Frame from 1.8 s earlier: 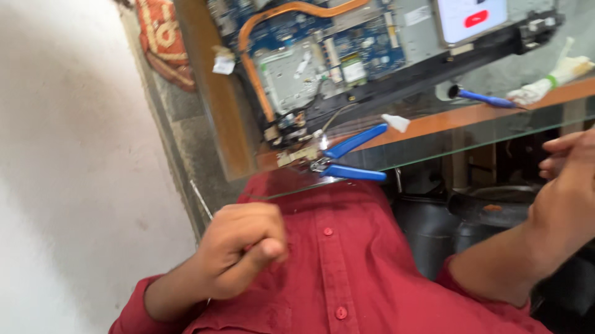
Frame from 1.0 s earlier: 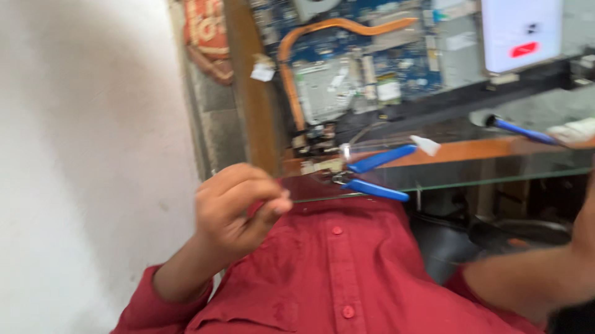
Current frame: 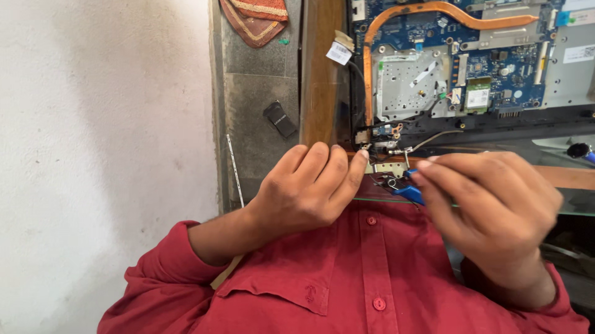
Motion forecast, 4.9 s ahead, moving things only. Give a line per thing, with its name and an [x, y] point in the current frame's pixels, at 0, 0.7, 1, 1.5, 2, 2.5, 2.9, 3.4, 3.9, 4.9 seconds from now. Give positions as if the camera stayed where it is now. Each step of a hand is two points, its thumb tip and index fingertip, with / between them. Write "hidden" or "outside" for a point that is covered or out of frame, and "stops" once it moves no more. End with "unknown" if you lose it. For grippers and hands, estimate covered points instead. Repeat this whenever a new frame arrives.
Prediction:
small white glue tube: [496, 164] [496, 164] [496, 164] [512, 161] [444, 164] [386, 161] [376, 162] [374, 158] [372, 157] [485, 169]
left hand: [348, 168]/[358, 148] [342, 170]/[356, 148] [339, 168]/[360, 149] [338, 168]/[348, 155] [361, 150]/[351, 145] [357, 148]/[350, 143] [359, 149]/[353, 144] [360, 148]/[352, 145] [361, 150]/[354, 145] [358, 149]/[344, 144]
right hand: [419, 168]/[427, 162] [561, 167]/[571, 158] [497, 186]/[523, 167] [510, 165]/[520, 160] [444, 168]/[454, 157] [392, 169]/[402, 156] [385, 169]/[390, 164] [383, 169]/[384, 162] [380, 169]/[384, 162] [492, 178]/[505, 173]

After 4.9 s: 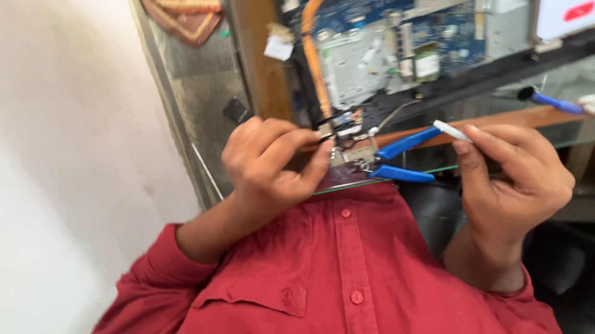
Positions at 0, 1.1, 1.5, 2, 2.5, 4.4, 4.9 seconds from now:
small white glue tube: [452, 131] [505, 117] stops
silver, blue and yellow foil packet: hidden hidden outside outside [566, 161] [543, 226] [535, 195]
left hand: [326, 140]/[311, 139] [227, 131]/[216, 125] [321, 163]/[305, 149] outside [565, 181]/[576, 167] [541, 196]/[522, 182] [541, 160]/[510, 150]
right hand: [460, 138]/[471, 131] outside outside outside [563, 144]/[554, 115] outside outside

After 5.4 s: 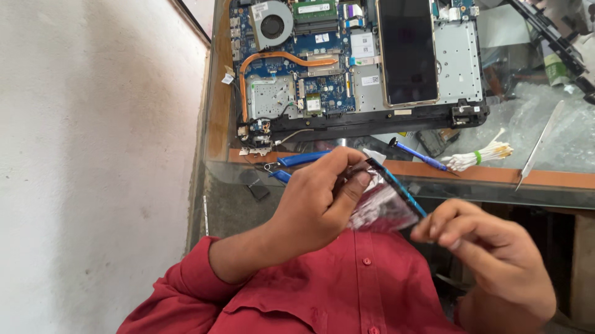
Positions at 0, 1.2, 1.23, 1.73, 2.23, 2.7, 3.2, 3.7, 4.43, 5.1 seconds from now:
silver, blue and yellow foil packet: [383, 199] [402, 236] [403, 237] [431, 227] [423, 224] [384, 217] [285, 247] [299, 221] [325, 244] outside
left hand: [365, 178]/[362, 166] [397, 223]/[400, 216] [403, 226]/[401, 218] [418, 244]/[412, 249] [398, 205]/[417, 174] [385, 224]/[380, 209] [130, 206]/[137, 206] [265, 249]/[247, 243] [313, 244]/[301, 231] [309, 190]/[313, 167]
right hand: [450, 244]/[440, 243] [421, 219]/[424, 222] [422, 220]/[427, 224] [444, 220]/[453, 228] [573, 163]/[570, 152] [386, 213]/[387, 196] [304, 236]/[294, 225] [316, 214]/[299, 205] [319, 244]/[319, 231] outside

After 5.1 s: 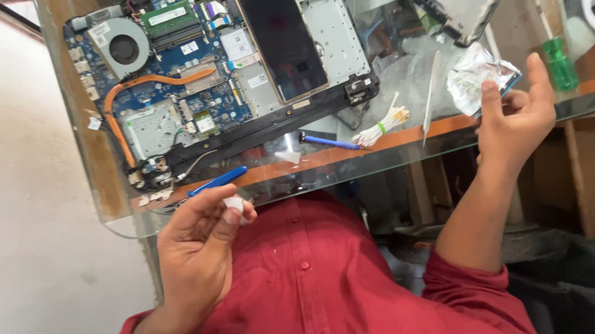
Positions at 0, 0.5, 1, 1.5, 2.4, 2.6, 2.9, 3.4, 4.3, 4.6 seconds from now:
small white glue tube: [235, 206] [288, 183] [238, 193] [152, 268] [193, 278] [233, 251] [175, 230] [65, 191] [119, 163] [119, 163]
left hand: [232, 216]/[228, 190] [280, 198]/[275, 182] [228, 216]/[221, 202] [153, 274]/[133, 265] [153, 291]/[141, 273] [151, 280]/[143, 264] [133, 296]/[122, 290] [74, 202]/[58, 204] [115, 199]/[100, 196] [131, 198]/[116, 194]
right hand: [489, 91]/[530, 66] [336, 178]/[339, 149] [257, 200]/[262, 183] [203, 279]/[215, 196] [212, 278]/[202, 261] [238, 256]/[224, 245] [204, 285]/[193, 274] [278, 208]/[282, 206] unknown

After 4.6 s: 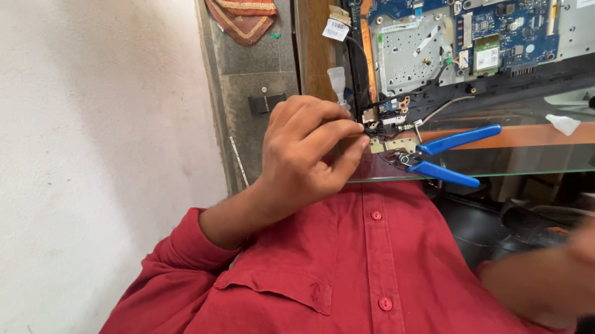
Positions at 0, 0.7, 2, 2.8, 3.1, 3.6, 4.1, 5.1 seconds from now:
long metal tweezers: hidden [440, 196] [478, 168] [441, 201] [435, 200] [412, 202] [407, 204] [423, 207]
left hand: [361, 137]/[354, 130] [370, 129]/[368, 120] [370, 130]/[368, 119] [366, 137]/[367, 118] [368, 136]/[370, 117] [372, 128]/[366, 120] [371, 129]/[367, 117] [371, 134]/[366, 123]
right hand: [512, 183]/[538, 186] [397, 162]/[411, 161] [414, 153]/[438, 149] [394, 180]/[419, 176] [389, 175]/[411, 175] [386, 180]/[388, 182] [379, 167]/[380, 157] [381, 164]/[385, 150]

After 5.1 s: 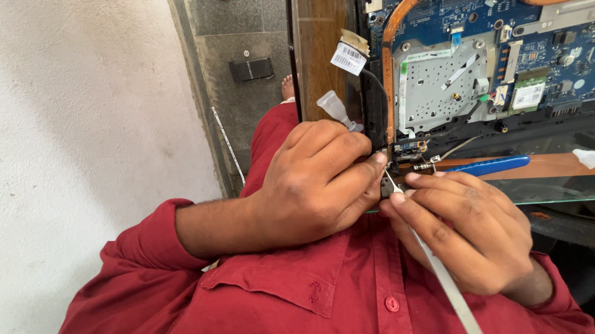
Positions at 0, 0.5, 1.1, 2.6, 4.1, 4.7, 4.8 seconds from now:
long metal tweezers: [435, 263] [452, 258] [457, 253] [461, 254] [451, 247] [514, 261] [529, 277]
left hand: [381, 175]/[376, 164] [380, 174]/[375, 164] [384, 166]/[372, 169] [380, 172]/[375, 164] [381, 174]/[378, 160] [360, 174]/[374, 155] [342, 172]/[363, 156]
right hand: [388, 201]/[396, 194] [402, 203]/[410, 196] [403, 195]/[412, 186] [402, 196]/[413, 189] [402, 191]/[411, 184] [459, 205]/[490, 208] [464, 216]/[499, 220]

